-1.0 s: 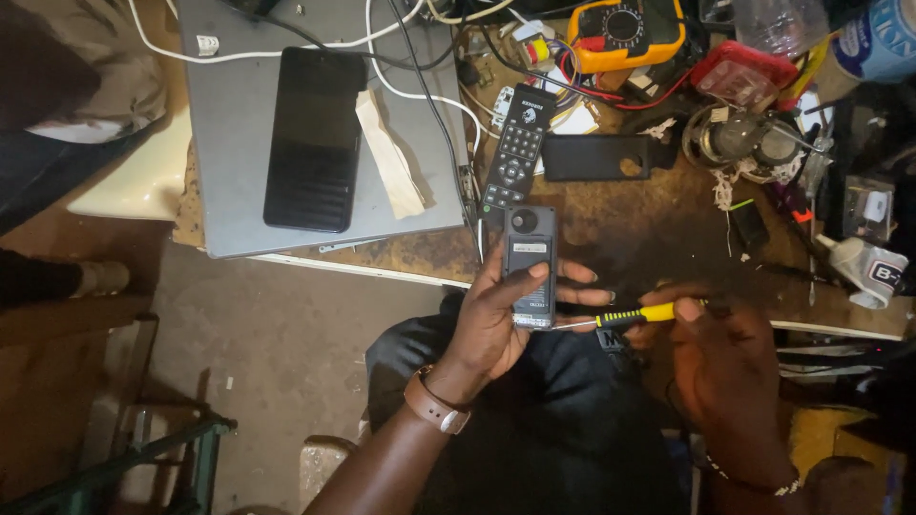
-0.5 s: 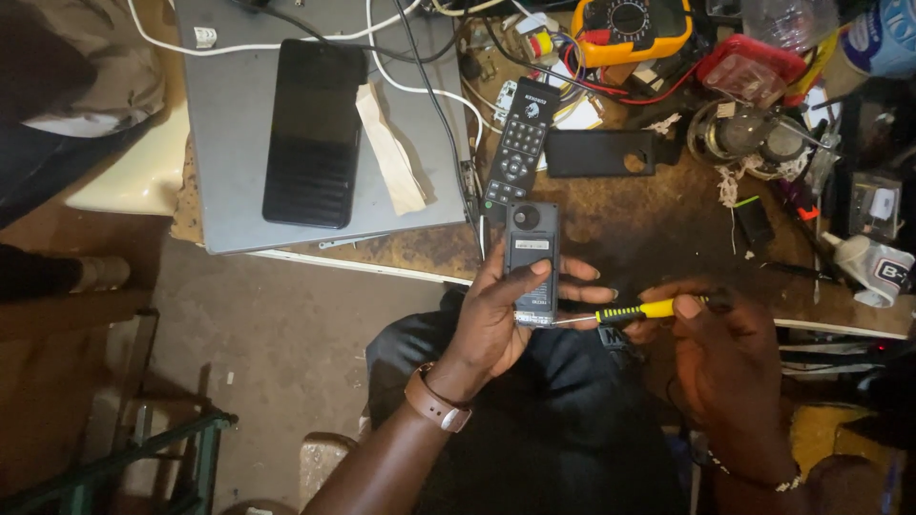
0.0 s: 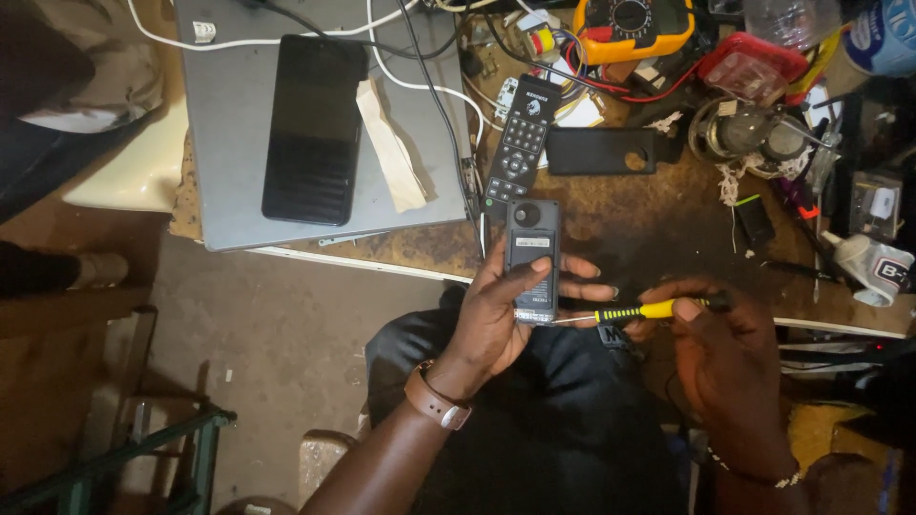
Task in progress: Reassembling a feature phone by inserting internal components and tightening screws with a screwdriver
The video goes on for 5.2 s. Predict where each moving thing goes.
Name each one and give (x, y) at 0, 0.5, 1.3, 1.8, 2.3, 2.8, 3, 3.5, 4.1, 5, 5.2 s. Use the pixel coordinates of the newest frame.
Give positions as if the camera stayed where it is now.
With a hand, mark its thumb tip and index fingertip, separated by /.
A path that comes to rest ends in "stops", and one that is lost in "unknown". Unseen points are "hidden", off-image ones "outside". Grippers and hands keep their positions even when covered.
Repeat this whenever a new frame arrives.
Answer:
grey feature phone: (532, 260) (531, 260) (521, 247) stops
yellow and black screwdriver: (637, 312) (639, 321) (618, 324) (609, 326) (609, 326) (608, 319) (610, 320) (612, 318) (603, 319) (698, 134) (715, 110)
left hand: (547, 261)/(552, 233) (546, 260)/(550, 229) (556, 288)/(539, 233) (551, 289)/(542, 236) (551, 287)/(539, 233) (549, 286)/(536, 226) (549, 286)/(542, 236) (549, 287)/(542, 230) (552, 288)/(547, 239) (552, 274)/(549, 238) (551, 276)/(547, 235)
right hand: (679, 300)/(655, 298) (674, 317)/(658, 315) (622, 340)/(626, 284) (609, 354)/(604, 317) (611, 345)/(601, 313) (604, 346)/(607, 299) (605, 338)/(609, 295) (595, 338)/(620, 292) (585, 343)/(593, 285) (682, 138)/(689, 114) (597, 197)/(609, 156)

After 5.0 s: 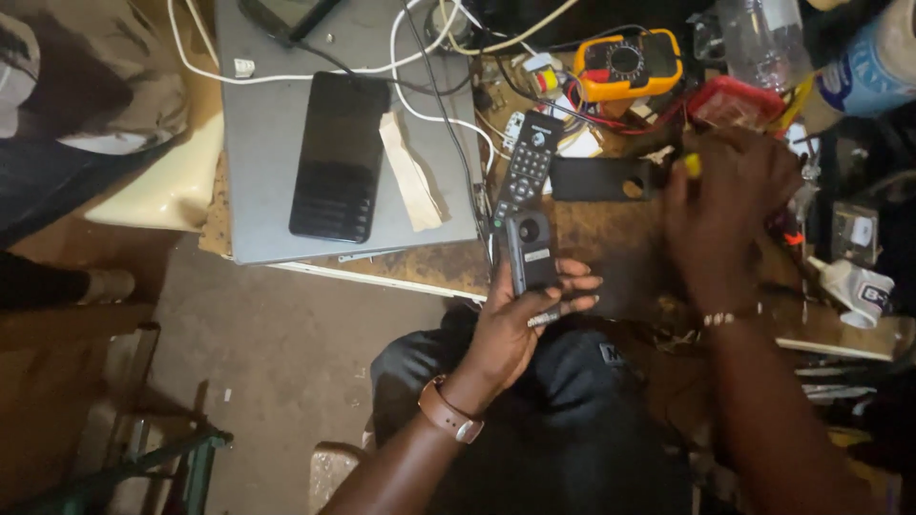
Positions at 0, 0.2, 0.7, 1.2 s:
grey feature phone: (534, 266) (534, 266) (571, 350) outside
yellow and black screwdriver: (691, 163) (706, 142) stops
black phone back cover: (601, 179) (601, 179) (790, 307) outside
left hand: (560, 289)/(556, 256) (559, 292)/(555, 254) (525, 325)/(608, 333) outside
right hand: (677, 167)/(683, 146) (600, 219)/(611, 182) (815, 316)/(797, 298) outside

